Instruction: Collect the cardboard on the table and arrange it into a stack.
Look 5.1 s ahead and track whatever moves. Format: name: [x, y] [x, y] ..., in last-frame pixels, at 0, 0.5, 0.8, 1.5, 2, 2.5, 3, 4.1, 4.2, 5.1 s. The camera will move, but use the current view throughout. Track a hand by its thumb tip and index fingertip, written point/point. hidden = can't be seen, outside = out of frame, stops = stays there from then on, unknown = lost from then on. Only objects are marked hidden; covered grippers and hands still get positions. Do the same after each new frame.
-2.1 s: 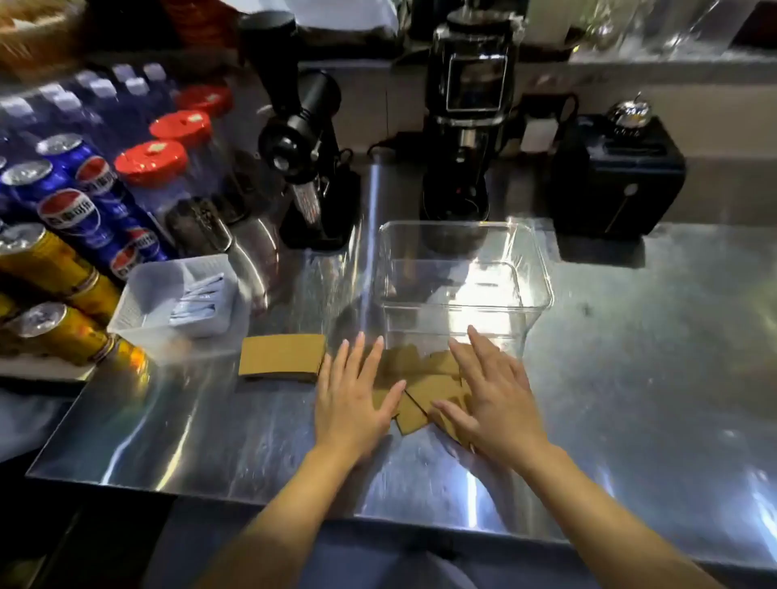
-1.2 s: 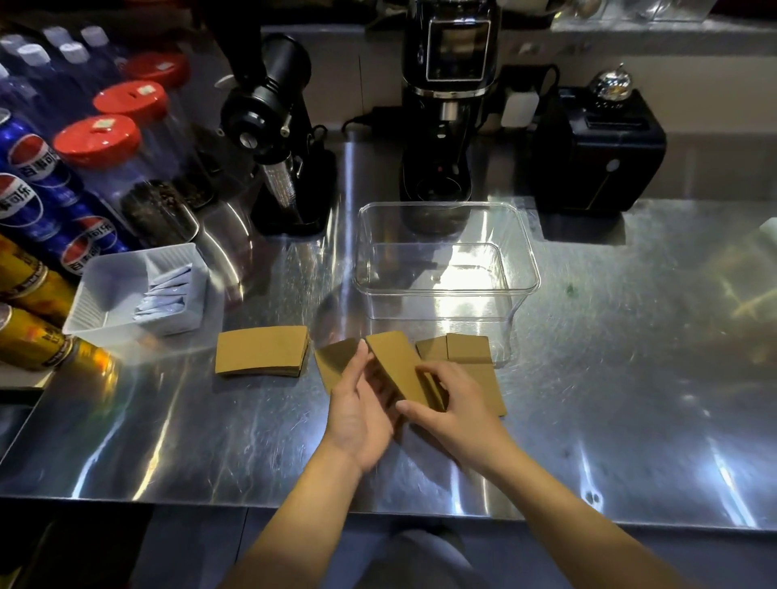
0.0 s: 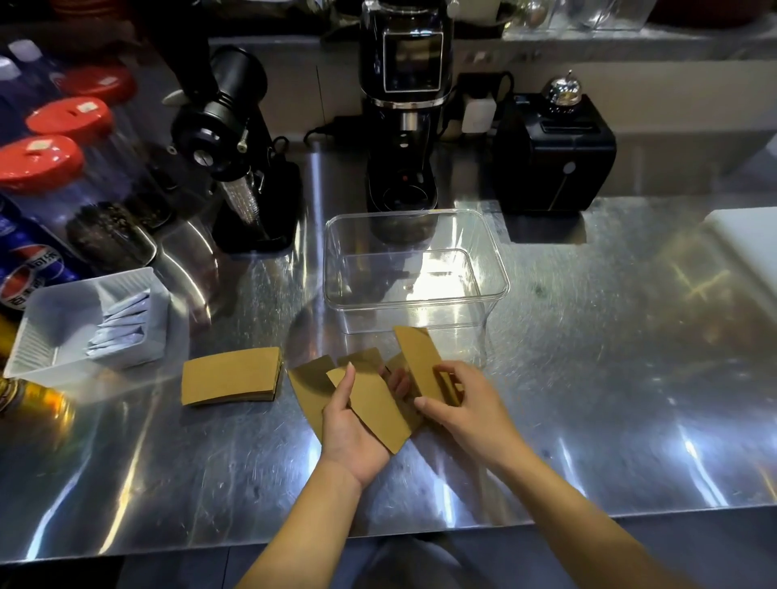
brown cardboard sleeve: [374, 409] [353, 424] [349, 426] [356, 419] [329, 424] [302, 440] [322, 430] [248, 474] [256, 468] [340, 438]
brown cardboard sleeve: [425, 364] [355, 418] [352, 422] hidden hidden hidden hidden hidden hidden hidden
brown cardboard sleeve: [415, 375] [415, 375] [417, 378] [393, 385] [330, 432] [301, 450] [324, 439] hidden hidden hidden
brown cardboard sleeve: [365, 362] [365, 362] [365, 362] [365, 362] [365, 362] [368, 375] [366, 369] [247, 471] [255, 466] hidden
left hand: [362, 361]/[397, 360] [347, 375]/[384, 373] [336, 378]/[369, 378] [342, 369]/[388, 367] [308, 378]/[334, 374] [267, 399]/[296, 392] [288, 387]/[331, 379] [214, 441]/[245, 419] [223, 434]/[255, 415] [364, 414]/[365, 405]
right hand: [414, 397]/[429, 362] [375, 438]/[368, 407] [419, 400]/[432, 357] [386, 406]/[397, 375] [378, 394]/[383, 378] [372, 405]/[387, 375] [376, 400]/[378, 364] [345, 416]/[341, 391] [351, 416]/[352, 388] [354, 409]/[354, 394]

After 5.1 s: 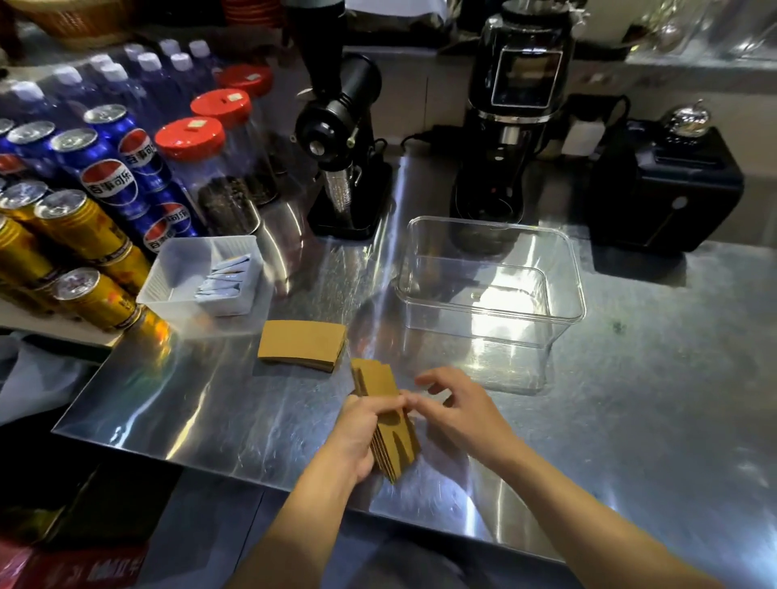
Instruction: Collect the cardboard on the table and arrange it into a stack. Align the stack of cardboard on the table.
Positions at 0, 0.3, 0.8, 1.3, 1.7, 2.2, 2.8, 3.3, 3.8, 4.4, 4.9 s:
brown cardboard sleeve: [386, 419] [395, 413] [409, 404] [422, 395] [435, 400] [449, 403] [428, 394] [350, 343] [306, 329] [306, 342] [304, 344]
left hand: [412, 403]/[414, 395] [438, 416]/[417, 350] [450, 400]/[437, 345] [427, 396]/[401, 371] [401, 368]/[411, 378] [414, 362]/[428, 383] [398, 381]/[388, 372] [325, 331]/[320, 325] [282, 314]/[279, 309] [295, 325]/[274, 339] [298, 340]/[301, 334]
right hand: [405, 395]/[406, 382] [418, 380]/[421, 363] [435, 377]/[451, 391] [457, 361]/[458, 383] [459, 373]/[456, 379] [468, 391]/[474, 393] [452, 393]/[455, 370] [378, 341]/[387, 319] [329, 325]/[348, 308] [329, 341]/[350, 327] [320, 344]/[339, 332]

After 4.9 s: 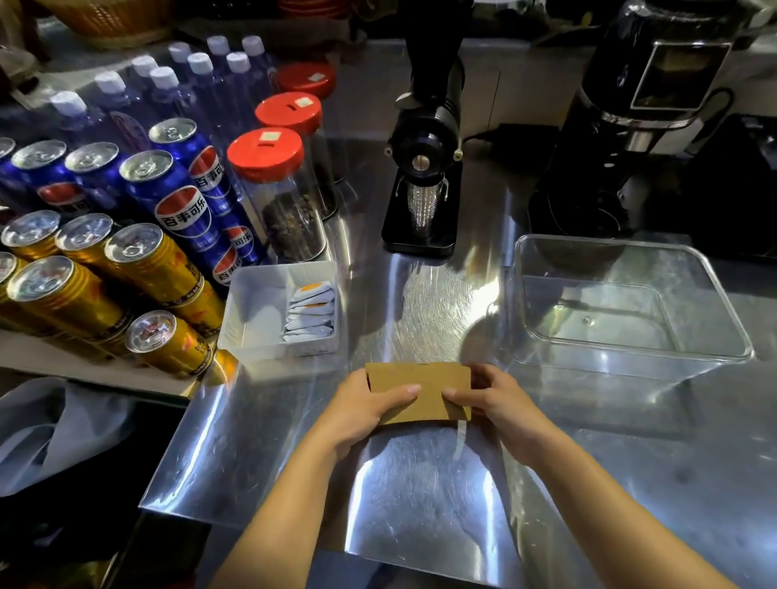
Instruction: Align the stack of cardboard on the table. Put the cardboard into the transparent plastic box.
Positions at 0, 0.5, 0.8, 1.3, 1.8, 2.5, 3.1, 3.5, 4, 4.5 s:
stack of brown cardboard sleeves: [419, 393] [436, 390] [433, 391] [449, 388] [450, 391] [437, 403] [448, 405] [448, 403] [575, 294] [621, 279]
left hand: [420, 390]/[417, 380] [433, 407]/[405, 364] [403, 364]/[399, 351] [412, 359]/[424, 366] [408, 360]/[424, 375] [439, 433]/[416, 374] [416, 426]/[411, 395] [415, 425]/[412, 395] [526, 308]/[513, 269] [587, 271]/[579, 273]
right hand: [439, 391]/[448, 371] [455, 411]/[458, 361] [447, 385]/[455, 360] [482, 350]/[477, 378] [486, 356]/[476, 383] [481, 367]/[477, 395] [464, 405]/[466, 389] [479, 422]/[482, 383] [602, 316]/[631, 285] [645, 284]/[658, 280]

